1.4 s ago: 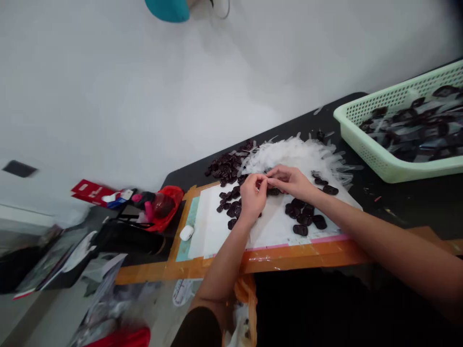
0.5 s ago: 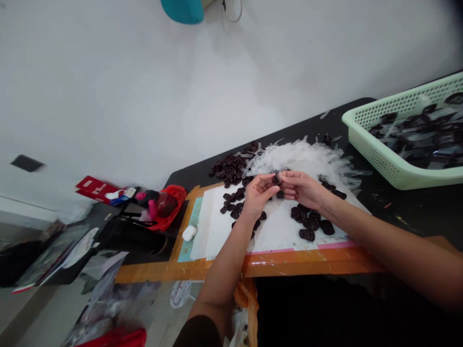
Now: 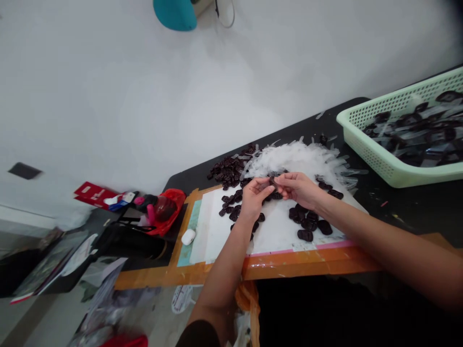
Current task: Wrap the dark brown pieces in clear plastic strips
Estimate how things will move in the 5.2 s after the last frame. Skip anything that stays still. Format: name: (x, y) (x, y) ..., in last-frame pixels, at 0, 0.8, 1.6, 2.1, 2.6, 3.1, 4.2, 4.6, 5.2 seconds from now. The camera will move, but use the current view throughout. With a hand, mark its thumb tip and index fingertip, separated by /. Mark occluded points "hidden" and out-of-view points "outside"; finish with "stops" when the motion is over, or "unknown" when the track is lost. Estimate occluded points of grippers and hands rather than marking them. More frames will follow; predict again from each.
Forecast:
dark brown oval piece: (273, 181) (273, 182) (280, 189) (287, 194) stops
dark brown oval piece: hidden hidden hidden (273, 192) (275, 194) (246, 178) (267, 184) stops
clear plastic strip: hidden hidden hidden hidden (283, 179) (267, 187) (272, 185) (274, 181) (270, 184)
left hand: (274, 187)/(269, 181) (274, 189)/(272, 186) (262, 181)/(263, 186) (254, 179)/(256, 182) (278, 201)/(280, 202) (248, 175)/(249, 180) (273, 188)/(272, 190) (265, 183)/(262, 180) (268, 185)/(265, 181)
right hand: (275, 180)/(280, 188) (275, 181)/(277, 180) (277, 194)/(278, 194) (284, 171)/(283, 170) (284, 179)/(280, 179) (274, 189)/(273, 193) (274, 184)/(277, 187) (277, 177)/(280, 178) (271, 184)/(275, 186)

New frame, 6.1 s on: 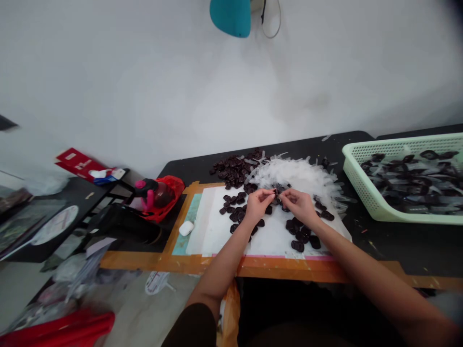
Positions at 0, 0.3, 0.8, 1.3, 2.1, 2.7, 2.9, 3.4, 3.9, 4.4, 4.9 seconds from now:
right hand: (280, 197)/(281, 200) (279, 198)/(279, 200) (280, 197)/(279, 197) (281, 197)/(278, 198) (278, 203)/(273, 195) (282, 196)/(280, 196) (282, 196)/(280, 197) (286, 191)/(283, 193) (282, 197)/(284, 200) (283, 196)/(283, 200) (284, 193)/(283, 196)

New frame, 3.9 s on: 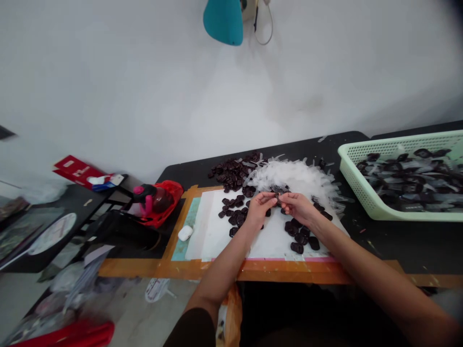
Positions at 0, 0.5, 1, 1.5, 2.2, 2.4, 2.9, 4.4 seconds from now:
left hand: (278, 201)/(275, 196) (277, 201)/(275, 197) (279, 202)/(275, 200) (278, 200)/(275, 199) (279, 201)/(275, 200) (277, 199)/(274, 199) (278, 201)/(275, 200) (266, 197)/(266, 199)

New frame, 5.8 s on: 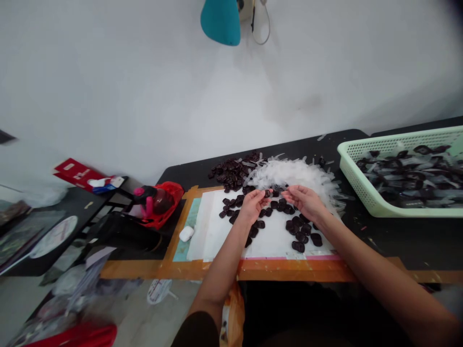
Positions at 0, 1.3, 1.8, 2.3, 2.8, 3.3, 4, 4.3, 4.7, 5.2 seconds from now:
dark brown oval piece: (266, 196) (273, 195) (274, 195) (278, 197) (278, 196) (278, 198) (276, 201) (278, 197) stops
left hand: (267, 192)/(264, 196) (277, 200)/(272, 192) (280, 202)/(275, 189) (276, 197)/(275, 196) (279, 201)/(272, 192) (280, 202)/(276, 195) (274, 197)/(275, 198) (278, 197)/(276, 191) (284, 202)/(279, 198) (281, 200)/(280, 194)
right hand: (290, 189)/(288, 190) (283, 197)/(283, 200) (280, 198)/(280, 200) (282, 198)/(281, 199) (283, 200)/(282, 202) (283, 201)/(282, 204) (278, 202)/(278, 202) (282, 197)/(281, 199) (285, 195)/(284, 198) (285, 195)/(285, 200)

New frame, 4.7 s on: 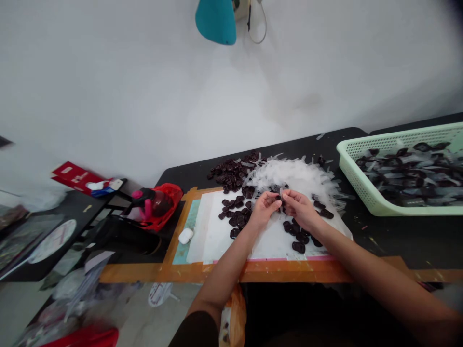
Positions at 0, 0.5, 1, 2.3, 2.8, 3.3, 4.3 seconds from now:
left hand: (283, 202)/(278, 198) (280, 201)/(280, 194) (279, 201)/(278, 194) (280, 201)/(279, 194) (276, 199)/(279, 195) (275, 199)/(274, 202) (280, 212)/(279, 207)
right hand: (284, 195)/(283, 198) (284, 196)/(285, 200) (282, 202)/(286, 203) (283, 200)/(285, 204) (281, 197)/(283, 203) (276, 207)/(276, 203) (300, 184)/(293, 184)

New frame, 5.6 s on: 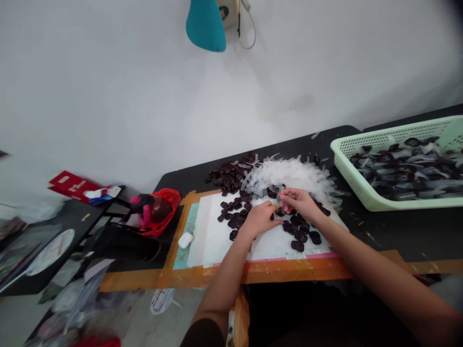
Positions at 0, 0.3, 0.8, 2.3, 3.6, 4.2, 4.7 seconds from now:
dark brown oval piece: (273, 217) (273, 215) (274, 212) (271, 199) hidden hidden hidden
clear plastic strip: (279, 199) (280, 194) (287, 191) (272, 200) (277, 192) (276, 199) (271, 198)
dark brown oval piece: hidden hidden hidden (278, 219) (277, 211) (274, 206) (267, 199)
left hand: (284, 223)/(279, 216) (274, 216)/(276, 208) (279, 214)/(282, 208) (270, 196)/(275, 195) (276, 217)/(279, 211) (273, 209)/(277, 208) (273, 203)/(270, 196)
right hand: (281, 196)/(280, 197) (284, 192)/(284, 194) (291, 189)/(295, 185) (278, 203)/(274, 202) (281, 197)/(279, 191) (279, 200)/(276, 195) (277, 201)/(275, 198)

